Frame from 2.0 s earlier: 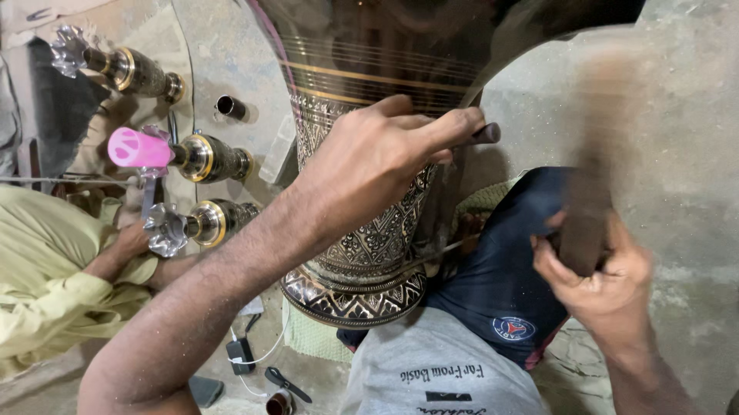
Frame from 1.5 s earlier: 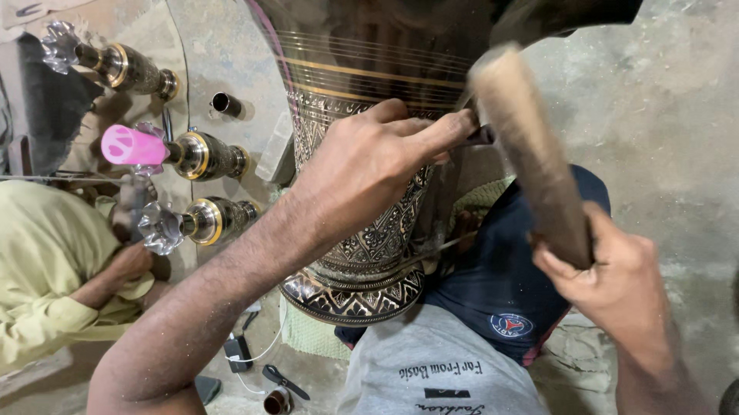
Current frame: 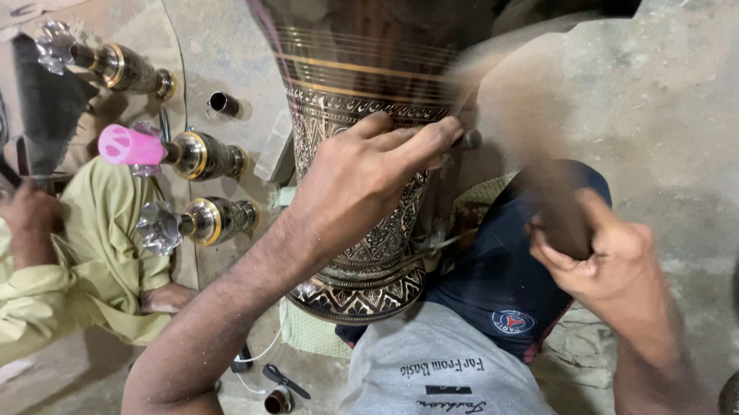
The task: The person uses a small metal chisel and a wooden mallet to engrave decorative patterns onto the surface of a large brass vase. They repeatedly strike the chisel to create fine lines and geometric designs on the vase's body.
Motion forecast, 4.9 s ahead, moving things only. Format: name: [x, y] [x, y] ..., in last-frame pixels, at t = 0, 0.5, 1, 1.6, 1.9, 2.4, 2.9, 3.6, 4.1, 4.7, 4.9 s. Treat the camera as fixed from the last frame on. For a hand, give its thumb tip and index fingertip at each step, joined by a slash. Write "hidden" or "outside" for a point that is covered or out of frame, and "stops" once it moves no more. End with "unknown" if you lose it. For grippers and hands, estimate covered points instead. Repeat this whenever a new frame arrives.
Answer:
small metal chisel: [460, 139] [454, 140] [447, 133] [445, 138] [451, 149] [452, 147] [454, 160] [461, 167] [461, 179] [460, 189] [374, 165]
wooden mallet stick: [537, 161] [596, 155] [510, 148] [504, 146] [638, 131] [505, 143] [604, 141] [509, 162] [643, 204] [610, 218] [701, 225]
left hand: [421, 157]/[452, 117] [419, 163]/[445, 116] [407, 160]/[442, 117] [416, 169]/[435, 129] [418, 169]/[436, 132] [418, 168]/[434, 133] [418, 173]/[436, 149] [408, 173]/[443, 153] [412, 179]/[446, 160] [419, 186]/[451, 167] [362, 180]/[377, 157]
right hand: [535, 235]/[545, 221] [528, 235]/[545, 219] [529, 234]/[548, 215] [522, 232]/[540, 219] [515, 234]/[534, 224] [518, 234]/[541, 207] [508, 243]/[518, 234] [503, 247]/[522, 246] [499, 257]/[520, 260] [509, 270]/[523, 271] [595, 254]/[615, 256]

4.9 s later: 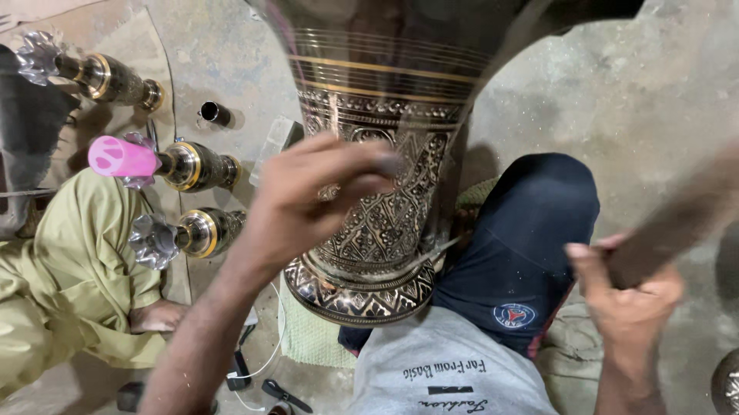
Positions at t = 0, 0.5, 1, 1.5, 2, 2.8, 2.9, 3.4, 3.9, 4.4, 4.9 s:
large engraved brass vase: [381, 115] [381, 115] [375, 100] [372, 95] [366, 104] [321, 88] [328, 86] [351, 109] [371, 94] [378, 94] [378, 94]
small metal chisel: [383, 167] [263, 243] [263, 246] [259, 227] [277, 215] [295, 229] [294, 226] [298, 221] [302, 213] [279, 216] [258, 136]
left hand: [370, 182]/[388, 159] [278, 245]/[271, 237] [269, 256]/[271, 245] [256, 229]/[269, 224] [253, 232]/[281, 216] [289, 244]/[309, 225] [287, 239]/[309, 220] [285, 227]/[307, 221] [317, 212]/[308, 213] [313, 205]/[285, 217] [270, 146]/[273, 116]
right hand: [582, 253]/[599, 256] [546, 290]/[548, 287] outside outside outside outside outside outside outside outside [657, 214]/[658, 213]

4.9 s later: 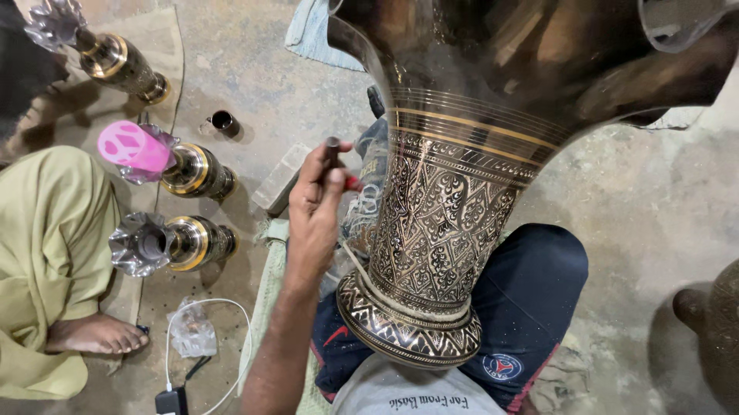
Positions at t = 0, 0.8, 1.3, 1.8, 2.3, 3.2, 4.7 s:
small metal chisel: [329, 159] [534, 174] [519, 230] [518, 237] [516, 233] [523, 227] [508, 204]
wooden mallet stick: hidden [675, 377] [648, 330] [622, 383] [578, 297] [661, 352] [630, 269]
left hand: [341, 171]/[346, 145] [502, 193]/[559, 158] [496, 224]/[543, 230] [499, 225]/[549, 237] [494, 222]/[552, 242] [501, 221]/[544, 223] [479, 208]/[524, 199]
right hand: [591, 286]/[590, 286] [694, 363]/[668, 341] [552, 324]/[565, 328] [545, 308]/[567, 321] [543, 288]/[551, 296] [572, 288]/[602, 291] [611, 297]/[642, 288]

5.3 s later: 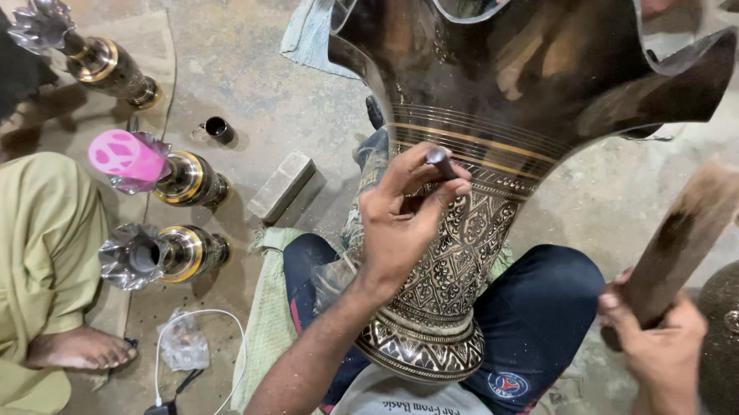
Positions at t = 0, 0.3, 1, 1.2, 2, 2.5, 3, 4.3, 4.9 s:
small metal chisel: [442, 165] [450, 173] [435, 210] [431, 214] [439, 209] [480, 179] [481, 183] [489, 196] [479, 195]
wooden mallet stick: [672, 251] [725, 231] [548, 131] [539, 166] [561, 171] [552, 147] [580, 151] [592, 167] [592, 146]
left hand: [460, 181]/[445, 140] [467, 190]/[454, 155] [467, 194]/[460, 174] [466, 194]/[457, 180] [480, 195]/[478, 176] [479, 198]/[488, 172] [482, 206]/[479, 173] [481, 213]/[489, 177] [473, 214]/[477, 181]
right hand: [609, 297]/[624, 290] [639, 247]/[657, 240] [627, 175]/[642, 160] [639, 165]/[651, 148] [671, 194]/[654, 171] [631, 196]/[642, 174] [641, 209]/[637, 168] [633, 218]/[646, 196] [631, 226]/[634, 194]

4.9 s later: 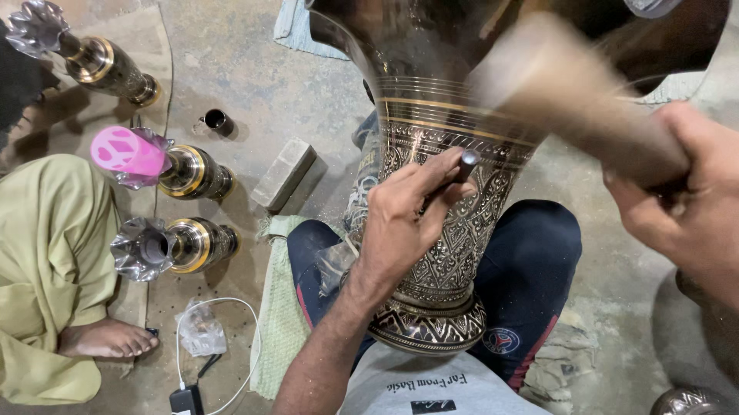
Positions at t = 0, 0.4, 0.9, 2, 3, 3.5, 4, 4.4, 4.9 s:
small metal chisel: [464, 167] [464, 170] [458, 185] [442, 194] [429, 221] [423, 233] [430, 209] [426, 225] [576, 161]
wooden mallet stick: [580, 106] [571, 114] [519, 157] [528, 150] [501, 198] [494, 194] [524, 151] [504, 180] [651, 274]
left hand: [460, 188]/[460, 153] [462, 193]/[461, 161] [464, 196]/[455, 179] [455, 204]/[454, 175] [443, 213]/[446, 202] [443, 221]/[446, 207] [449, 217]/[450, 199] [455, 210]/[445, 198] [555, 179]/[596, 141]
right hand: [627, 188]/[626, 153] [616, 183]/[616, 156] [602, 186]/[603, 157] [607, 178]/[613, 158] [604, 191]/[603, 168] [596, 195]/[598, 172] [613, 184]/[621, 160] [616, 191]/[617, 174] [558, 266]/[572, 257]

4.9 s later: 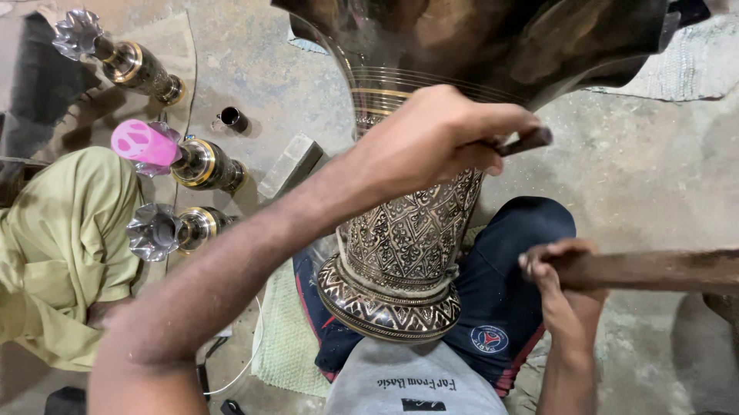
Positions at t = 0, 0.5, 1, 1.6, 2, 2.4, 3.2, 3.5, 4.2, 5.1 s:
small metal chisel: [522, 143] [533, 189] [522, 205] [524, 196] [526, 190] [524, 182] [519, 156] [516, 154] [502, 144] [497, 142]
wooden mallet stick: [641, 271] [553, 257] [524, 242] [538, 241] [558, 247] [589, 248] [628, 189] [572, 170] [617, 168] [647, 133]
left hand: [503, 163]/[539, 121] [511, 191]/[548, 184] [509, 193]/[531, 194] [499, 192]/[549, 191] [496, 187]/[535, 175] [497, 183]/[534, 169] [492, 170]/[531, 138] [487, 168]/[523, 136] [479, 161]/[502, 124] [479, 166]/[495, 123]
right hand: [539, 260]/[557, 252] [484, 290]/[490, 279] [464, 269]/[472, 264] [474, 272]/[484, 269] [497, 280]/[515, 266] [519, 279]/[533, 272] [573, 222]/[587, 219] [577, 223]/[587, 210] [592, 204]/[610, 187] [594, 158]/[613, 147]

